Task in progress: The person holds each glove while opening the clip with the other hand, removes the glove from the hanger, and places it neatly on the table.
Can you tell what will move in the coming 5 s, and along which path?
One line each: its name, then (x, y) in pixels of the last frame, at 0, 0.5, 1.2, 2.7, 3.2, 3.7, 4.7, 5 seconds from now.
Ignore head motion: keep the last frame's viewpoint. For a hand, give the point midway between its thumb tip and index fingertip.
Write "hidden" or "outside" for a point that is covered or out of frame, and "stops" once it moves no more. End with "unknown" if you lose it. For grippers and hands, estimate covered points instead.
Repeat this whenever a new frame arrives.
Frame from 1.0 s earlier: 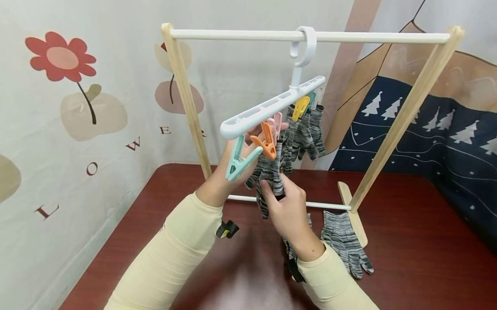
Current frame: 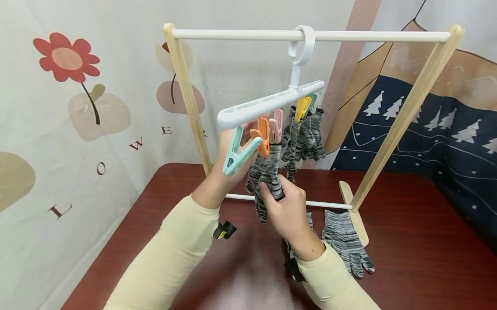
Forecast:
gray knit glove: (264, 177) (265, 177) (255, 193) (261, 250) (264, 256) stops
left hand: (259, 123) (197, 145) (207, 161) (206, 167) (206, 167) (205, 168) stops
right hand: (255, 185) (255, 183) (245, 196) (263, 240) (267, 247) (268, 242) (285, 148) (285, 148)

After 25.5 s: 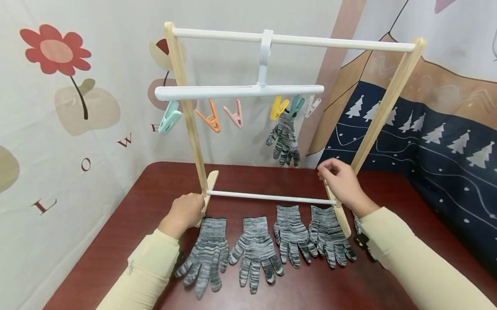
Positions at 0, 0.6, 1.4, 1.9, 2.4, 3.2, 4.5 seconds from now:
gray knit glove: (284, 139) (284, 139) (289, 150) (289, 163) (290, 168) (282, 173) (273, 173)
left hand: (195, 214) (195, 214) (195, 214) (195, 214) (195, 215) (265, 166) (269, 166)
right hand: (313, 168) (299, 130) (287, 137) (289, 151) (290, 167) (280, 176) (285, 172)

